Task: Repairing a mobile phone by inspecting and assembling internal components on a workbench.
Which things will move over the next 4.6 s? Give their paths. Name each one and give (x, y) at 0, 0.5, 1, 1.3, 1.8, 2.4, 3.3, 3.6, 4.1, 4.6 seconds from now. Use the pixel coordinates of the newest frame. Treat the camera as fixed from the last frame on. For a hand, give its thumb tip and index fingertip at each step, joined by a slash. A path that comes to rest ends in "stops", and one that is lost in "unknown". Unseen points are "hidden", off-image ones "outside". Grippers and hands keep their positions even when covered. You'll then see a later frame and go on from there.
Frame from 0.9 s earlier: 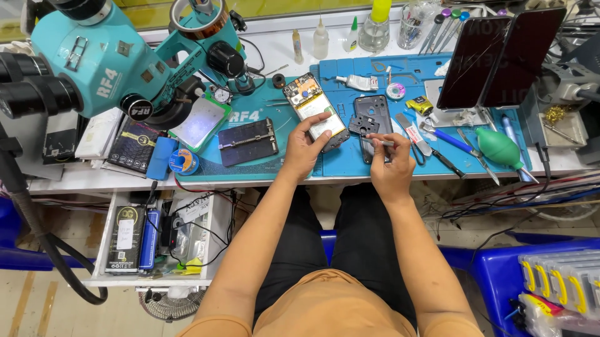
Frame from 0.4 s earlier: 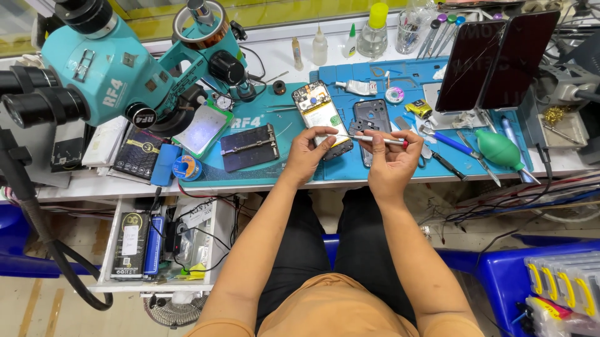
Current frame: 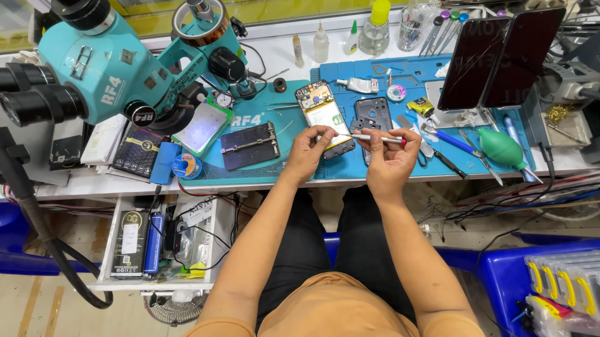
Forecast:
opened phone with exposed battery: (324, 119) (327, 119) (329, 119) (327, 119) (324, 119) (323, 118) (322, 118) (321, 118) (324, 122) (329, 134)
silver screwdriver with red cap: (371, 139) (373, 134) (372, 140) (367, 144) (357, 148) (366, 149) (360, 153) (366, 151) (407, 116) (380, 143)
left hand: (334, 131)/(337, 132) (336, 137)/(338, 138) (334, 133)/(343, 133) (331, 131)/(342, 130) (332, 133)/(340, 127) (333, 138)/(340, 125) (333, 139)/(340, 126) (331, 137)/(337, 125) (329, 140)/(305, 104) (332, 141)/(322, 119)
right hand: (375, 134)/(390, 133) (371, 128)/(391, 116) (366, 138)/(386, 120) (360, 143)/(377, 127) (348, 144)/(346, 127) (352, 137)/(348, 123) (345, 142)/(346, 129) (351, 139)/(351, 126) (400, 119)/(407, 93) (375, 146)/(373, 125)

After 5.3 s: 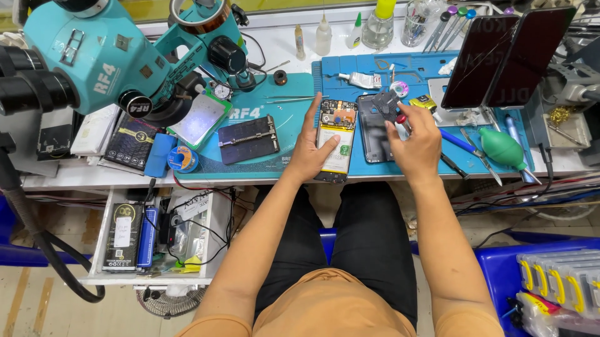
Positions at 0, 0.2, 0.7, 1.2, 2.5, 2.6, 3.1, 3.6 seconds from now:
silver screwdriver with red cap: (404, 128) (397, 132) (379, 155) (392, 131) (380, 125) stops
small black motherboard cover: (384, 104) (375, 101) (361, 123) hidden hidden hidden hidden hidden
left hand: (339, 138)/(322, 95) (342, 141)/(335, 103) (345, 145)/(334, 119) (341, 146)/(325, 106) stops
right hand: (388, 124)/(397, 107) (377, 121)/(387, 105) (370, 140)/(375, 125) (364, 127)/(362, 123) (346, 128)/(351, 125) (345, 128)/(350, 126) (348, 132)/(353, 125) (346, 133)/(352, 123)

